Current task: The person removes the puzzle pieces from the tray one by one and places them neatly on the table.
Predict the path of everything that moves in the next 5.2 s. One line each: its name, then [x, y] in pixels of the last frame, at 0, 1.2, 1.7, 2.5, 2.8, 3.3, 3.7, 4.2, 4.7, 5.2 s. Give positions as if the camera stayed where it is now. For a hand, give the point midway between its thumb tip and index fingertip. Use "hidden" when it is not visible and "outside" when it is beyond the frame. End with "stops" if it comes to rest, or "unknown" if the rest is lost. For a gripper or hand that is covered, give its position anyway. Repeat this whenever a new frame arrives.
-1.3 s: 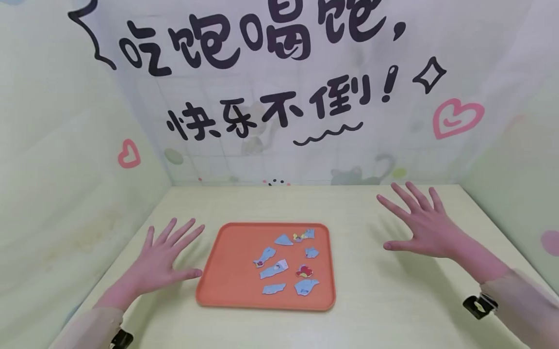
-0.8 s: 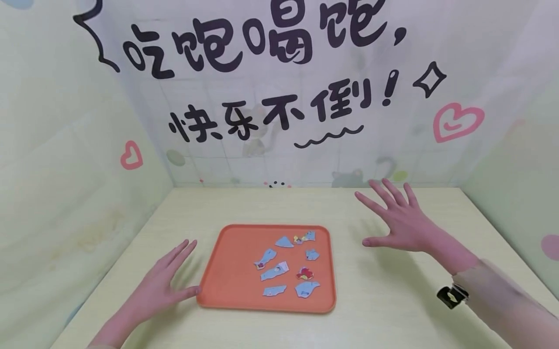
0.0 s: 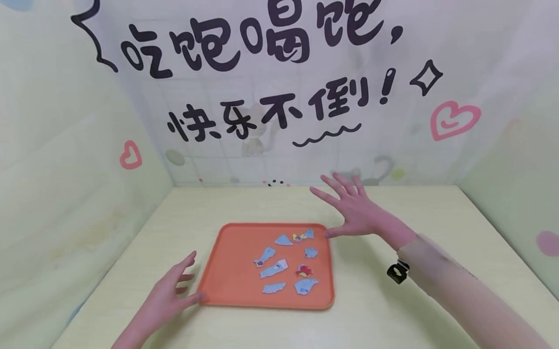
blue triangular puzzle piece: [283, 240] [283, 240] [283, 242] [284, 241] [293, 226] [328, 208] [340, 213] [340, 221] stops
left hand: [194, 272] [197, 284] stops
right hand: [309, 212] [272, 234] [274, 242] [275, 241] [284, 228] [319, 209] [331, 213] [331, 221] stops

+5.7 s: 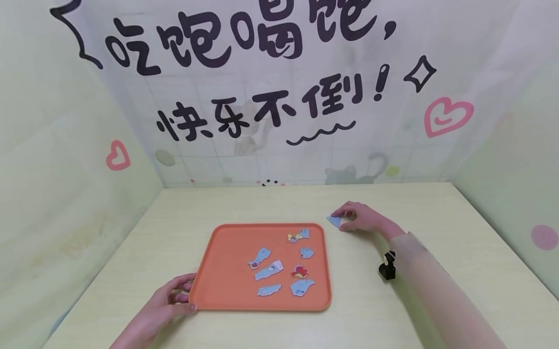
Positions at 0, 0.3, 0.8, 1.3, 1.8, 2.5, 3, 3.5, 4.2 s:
blue and yellow puzzle piece: [299, 236] [299, 236] [299, 236] [299, 236] [299, 236] [299, 236] [305, 225] [321, 212] [344, 209]
right hand: [326, 221] [326, 221] [318, 217] [297, 219] [292, 231] [291, 237] [299, 227] [315, 216] [337, 212]

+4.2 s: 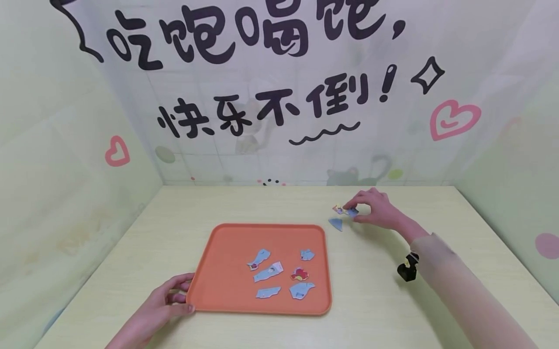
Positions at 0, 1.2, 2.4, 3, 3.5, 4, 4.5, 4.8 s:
blue and yellow puzzle piece: [346, 211] [359, 225] stops
right hand: [339, 214] [352, 226] [354, 226] [355, 227] [355, 227] [347, 213] [319, 214] [303, 229]

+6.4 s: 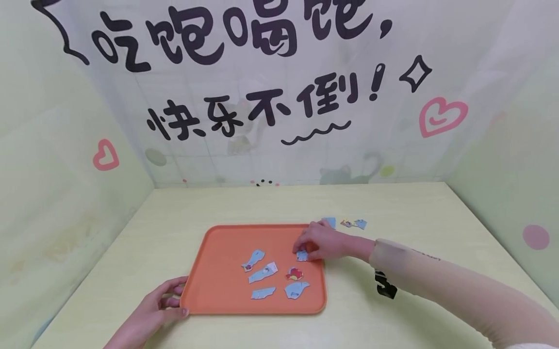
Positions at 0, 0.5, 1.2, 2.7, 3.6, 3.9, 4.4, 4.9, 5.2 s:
small blue puzzle piece: [302, 256] [309, 249] [331, 223] [383, 209] [383, 223] stops
right hand: [289, 256] [298, 248] [322, 224] [371, 209] [370, 222] stops

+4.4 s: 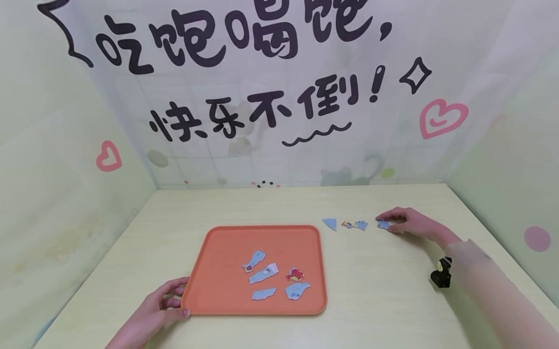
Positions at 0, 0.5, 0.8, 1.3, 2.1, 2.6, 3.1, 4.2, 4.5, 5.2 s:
red and yellow puzzle piece: [295, 275] [295, 275] [295, 275] [295, 275] [295, 275] [295, 275] [294, 275] [296, 276] [300, 269] [313, 248]
right hand: [371, 223] [371, 224] [371, 224] [363, 218] [312, 227] [287, 249] [281, 270] [287, 276] [289, 271] [304, 250]

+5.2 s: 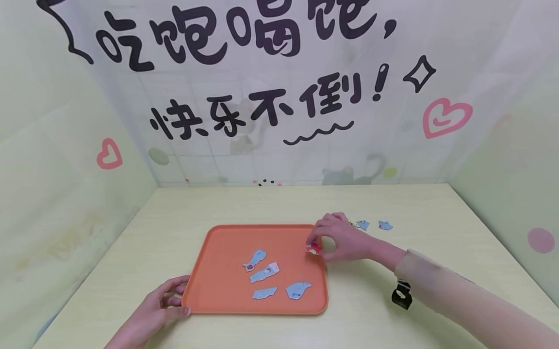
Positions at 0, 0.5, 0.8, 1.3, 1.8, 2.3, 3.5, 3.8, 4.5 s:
red and yellow puzzle piece: [314, 248] [337, 225] [355, 216] [382, 209] [402, 213] [409, 217] [408, 225] stops
right hand: [305, 250] [327, 225] [344, 217] [370, 210] [390, 212] [396, 217] [396, 224] stops

